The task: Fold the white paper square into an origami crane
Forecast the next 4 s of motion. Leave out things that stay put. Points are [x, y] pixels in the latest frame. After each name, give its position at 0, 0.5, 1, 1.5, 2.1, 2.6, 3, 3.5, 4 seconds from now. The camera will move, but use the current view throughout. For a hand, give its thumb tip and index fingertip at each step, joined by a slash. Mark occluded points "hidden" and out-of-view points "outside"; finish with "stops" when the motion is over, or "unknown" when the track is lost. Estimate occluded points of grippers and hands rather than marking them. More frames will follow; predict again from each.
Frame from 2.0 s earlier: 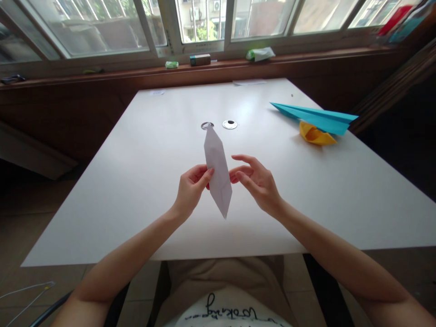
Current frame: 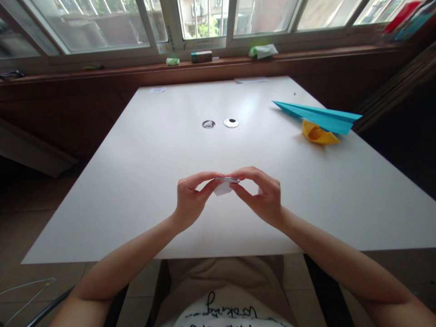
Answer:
white folded origami paper: [225, 184] [228, 192] [230, 190] [226, 190] [226, 190] [229, 184] [233, 176] [236, 179] [227, 173]
left hand: [222, 181]/[224, 177] [227, 185]/[228, 182] [229, 180]/[230, 181] [226, 178]/[228, 183] [235, 197]/[235, 194] [236, 201]/[237, 198] [236, 198]/[239, 198] [236, 201]/[240, 201] [205, 164]/[203, 180]
right hand: [234, 184]/[231, 180] [234, 182]/[234, 185] [234, 174]/[237, 180] [227, 178]/[236, 189] [230, 180]/[239, 191] [234, 173]/[246, 185] [240, 165]/[250, 179] [240, 166]/[247, 178] [240, 172]/[240, 180]

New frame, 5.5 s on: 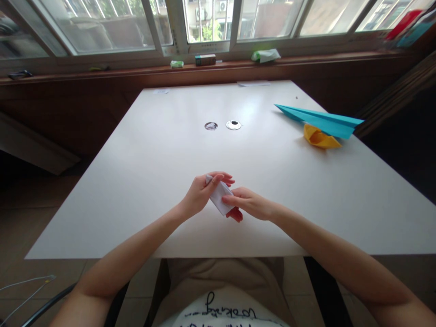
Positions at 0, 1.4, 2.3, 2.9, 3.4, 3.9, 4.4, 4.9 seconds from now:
white folded origami paper: [221, 195] [225, 175] [231, 163] [235, 184] [233, 185] [232, 182] [227, 187] [227, 187]
left hand: [224, 175]/[232, 182] [234, 186]/[238, 198] [226, 181]/[222, 188] [222, 186]/[218, 191] [222, 188]/[217, 195] [214, 191]/[217, 167] [221, 179]/[223, 177] [221, 177]/[222, 178]
right hand: [221, 197]/[231, 217] [232, 177]/[236, 190] [230, 183]/[229, 189] [246, 179]/[249, 172] [243, 180]/[247, 178] [242, 174]/[247, 176] [236, 178]/[236, 178] [237, 177]/[238, 180]

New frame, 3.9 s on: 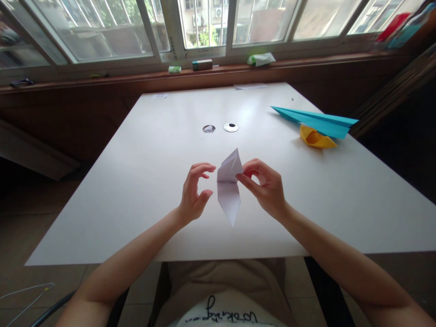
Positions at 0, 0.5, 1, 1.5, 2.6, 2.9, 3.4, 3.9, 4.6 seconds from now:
left hand: [211, 193]/[214, 170] [218, 181]/[220, 179] [218, 179]/[219, 180] [218, 179]/[219, 179] [214, 177]/[216, 177] [211, 184]/[216, 184] [214, 184]/[216, 181] [222, 192]/[213, 188] [214, 181]/[210, 188]
right hand: [238, 176]/[243, 178] [233, 180]/[233, 180] [234, 179]/[235, 182] [236, 179]/[237, 181] [240, 178]/[240, 178] [246, 187]/[244, 187] [247, 185]/[240, 187] [244, 186]/[237, 187] [236, 185]/[233, 184]

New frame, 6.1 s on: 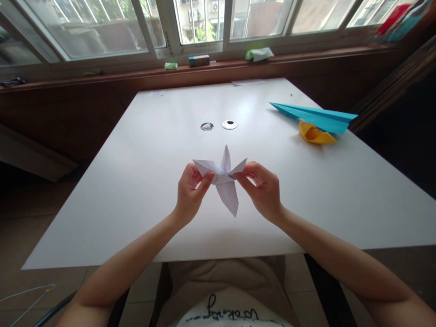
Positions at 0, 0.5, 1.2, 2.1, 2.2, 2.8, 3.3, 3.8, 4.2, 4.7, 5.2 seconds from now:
left hand: [211, 173]/[208, 172] [216, 178]/[212, 181] [218, 176]/[214, 178] [218, 176]/[212, 181] [218, 178]/[213, 184] [219, 176]/[212, 181] [220, 178]/[215, 183] [217, 173]/[213, 176] [215, 172]/[210, 175] [214, 171]/[208, 176] [216, 173]/[214, 173]
right hand: [236, 176]/[236, 173] [232, 177]/[231, 173] [228, 177]/[227, 179] [226, 174]/[228, 169] [226, 175]/[228, 168] [231, 171]/[230, 171] [230, 172]/[232, 171] [230, 172]/[232, 170] [230, 169]/[233, 168] [229, 168]/[233, 166] [229, 174]/[232, 169]

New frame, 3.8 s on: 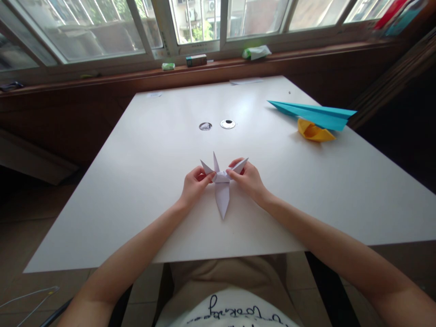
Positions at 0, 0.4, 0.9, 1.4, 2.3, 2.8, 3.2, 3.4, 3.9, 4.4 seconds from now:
white folded origami paper: [222, 180] [220, 177] [220, 177] [219, 178] [228, 187] [230, 193] [236, 198] [234, 201] [236, 203] [231, 195]
left hand: [216, 173]/[211, 176] [213, 171]/[209, 175] [213, 170]/[207, 176] [215, 172]/[213, 173] [213, 167]/[223, 176] [220, 182]/[211, 180] [220, 181]/[225, 179] [219, 182]/[221, 181] [215, 190]/[223, 191] [217, 183]/[218, 186]
right hand: [228, 171]/[231, 169] [229, 169]/[232, 167] [228, 167]/[231, 165] [227, 173]/[230, 168] [226, 171]/[226, 171] [222, 178]/[223, 179] [224, 186]/[226, 186] [223, 188]/[225, 189] [222, 192]/[225, 192] [222, 186]/[224, 186]

